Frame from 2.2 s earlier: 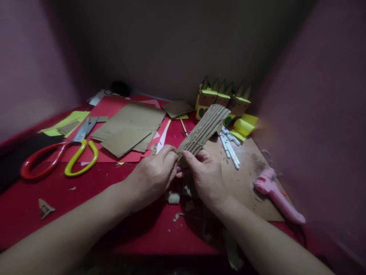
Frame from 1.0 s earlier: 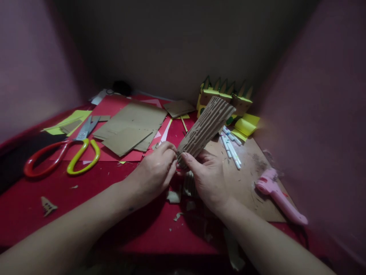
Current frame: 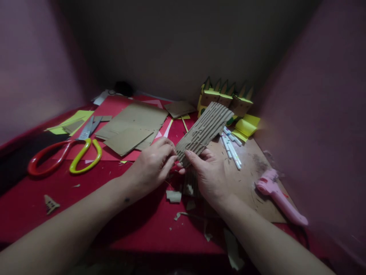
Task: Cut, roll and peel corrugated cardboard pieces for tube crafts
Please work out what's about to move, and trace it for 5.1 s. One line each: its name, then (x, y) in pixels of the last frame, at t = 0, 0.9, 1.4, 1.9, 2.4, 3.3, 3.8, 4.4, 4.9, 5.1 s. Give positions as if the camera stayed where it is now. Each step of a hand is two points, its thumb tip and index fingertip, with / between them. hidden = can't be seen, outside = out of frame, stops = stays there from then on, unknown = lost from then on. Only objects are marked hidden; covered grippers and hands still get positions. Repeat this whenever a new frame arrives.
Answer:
rectangular corrugated cardboard piece: (204, 132) (201, 136) (198, 136) (196, 133) (193, 135) (193, 134) (188, 134) (179, 133) (187, 132) (186, 134)
left hand: (176, 155)/(176, 162) (174, 153)/(167, 156) (163, 153)/(162, 152) (175, 154)/(178, 154) (175, 159)/(175, 160) (173, 159)/(171, 165) (167, 159)/(167, 166) (168, 154)/(164, 161) (171, 154)/(173, 159) (172, 154)/(173, 160)
right hand: (184, 151)/(186, 154) (186, 163)/(183, 161) (186, 163)/(187, 160) (176, 165)/(178, 160) (174, 167)/(176, 168) (176, 169)/(175, 167) (174, 171)/(174, 168) (177, 161)/(176, 160) (178, 161)/(177, 155) (176, 162)/(176, 159)

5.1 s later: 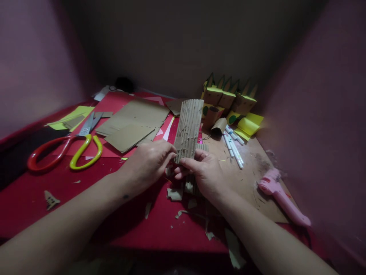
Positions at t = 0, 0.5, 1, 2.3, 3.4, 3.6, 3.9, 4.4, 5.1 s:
rectangular corrugated cardboard piece: (189, 131) (183, 128) (188, 129) (182, 131) (187, 133) (186, 135) (187, 139) (185, 134) (188, 136)
left hand: (174, 151)/(174, 157) (170, 157)/(168, 163) (173, 152)/(174, 157) (173, 155)/(169, 161) (170, 143)/(173, 143) (177, 150)/(179, 152) (176, 154)/(177, 158) (169, 149)/(170, 154) (179, 158)/(176, 161)

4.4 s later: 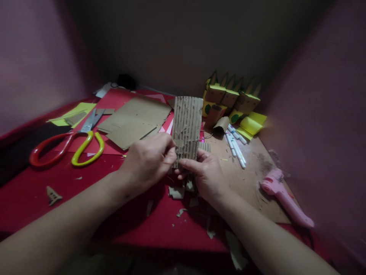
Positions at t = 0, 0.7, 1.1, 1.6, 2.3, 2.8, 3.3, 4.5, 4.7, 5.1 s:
rectangular corrugated cardboard piece: (187, 132) (190, 134) (185, 131) (192, 131) (197, 133) (196, 135) (197, 130) (197, 131) (195, 132) (194, 133)
left hand: (171, 147)/(171, 152) (180, 156)/(177, 159) (165, 144)/(167, 151) (156, 133)/(156, 135) (177, 151)/(178, 154) (177, 151)/(178, 155) (177, 158)/(172, 166) (162, 135)/(157, 143) (170, 142)/(172, 143) (178, 153)/(176, 157)
right hand: (178, 162)/(179, 155) (181, 161)/(182, 159) (180, 161)/(180, 156) (186, 157)/(189, 153) (187, 155)/(191, 148) (185, 155)/(191, 148) (183, 159)/(186, 153) (189, 155)/(193, 148) (190, 155)/(192, 148) (187, 157)/(189, 148)

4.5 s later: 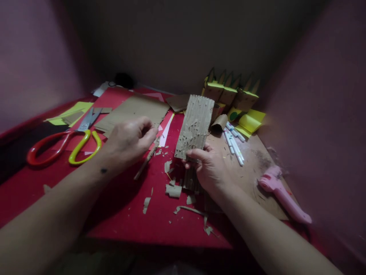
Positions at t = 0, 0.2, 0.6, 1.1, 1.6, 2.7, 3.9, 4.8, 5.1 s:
rectangular corrugated cardboard piece: (194, 128) (192, 129) (191, 130) (187, 124) (191, 125) (191, 126) (186, 132) stops
left hand: (159, 133)/(154, 141) (167, 140)/(170, 141) (175, 151)/(174, 155) (173, 156)/(171, 161) (174, 152)/(173, 159) (176, 153)/(171, 159) (177, 148)/(175, 153) (173, 151)/(172, 157) (173, 153)/(170, 161)
right hand: (186, 152)/(190, 145) (187, 153)/(190, 146) (184, 155)/(187, 146) (180, 159)/(179, 148) (183, 155)/(182, 144) (185, 155)/(184, 145) (181, 159)/(181, 147) (176, 158)/(177, 155) (178, 160)/(176, 161)

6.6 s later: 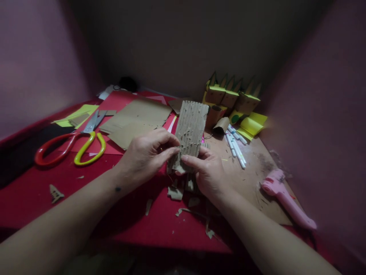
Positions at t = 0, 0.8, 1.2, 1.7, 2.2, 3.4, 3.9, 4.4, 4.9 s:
rectangular corrugated cardboard piece: (189, 137) (188, 137) (188, 138) (185, 139) (184, 140) (181, 140) (179, 142) (180, 141) (184, 138)
left hand: (177, 148)/(179, 149) (176, 146)/(178, 151) (175, 150)/(175, 155) (176, 147)/(178, 147) (177, 149)/(177, 153) (176, 148)/(179, 150) (173, 148)/(174, 155) (173, 148)/(173, 155) (174, 144)/(174, 148)
right hand: (180, 157)/(182, 148) (181, 156)/(182, 148) (181, 158)/(182, 149) (182, 158)/(181, 151) (181, 162)/(176, 158) (180, 162)/(179, 153) (177, 163)/(177, 155) (180, 161)/(179, 153) (183, 159)/(183, 150)

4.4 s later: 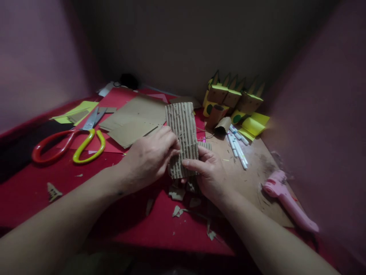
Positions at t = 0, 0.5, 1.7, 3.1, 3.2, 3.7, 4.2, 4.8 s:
rectangular corrugated cardboard piece: (182, 141) (186, 137) (188, 147) stops
left hand: (174, 147)/(174, 154) (176, 144)/(176, 148) (178, 149)/(177, 148) (173, 135)/(171, 137) (175, 138)/(176, 139) (178, 148)/(179, 151) (179, 150)/(178, 152) (178, 153)/(175, 156)
right hand: (181, 161)/(181, 153) (185, 158)/(185, 149) (184, 154)/(184, 149) (188, 154)/(188, 150) (189, 154)/(187, 149) (186, 154)/(185, 148) (186, 154)/(185, 148) (186, 158)/(184, 161)

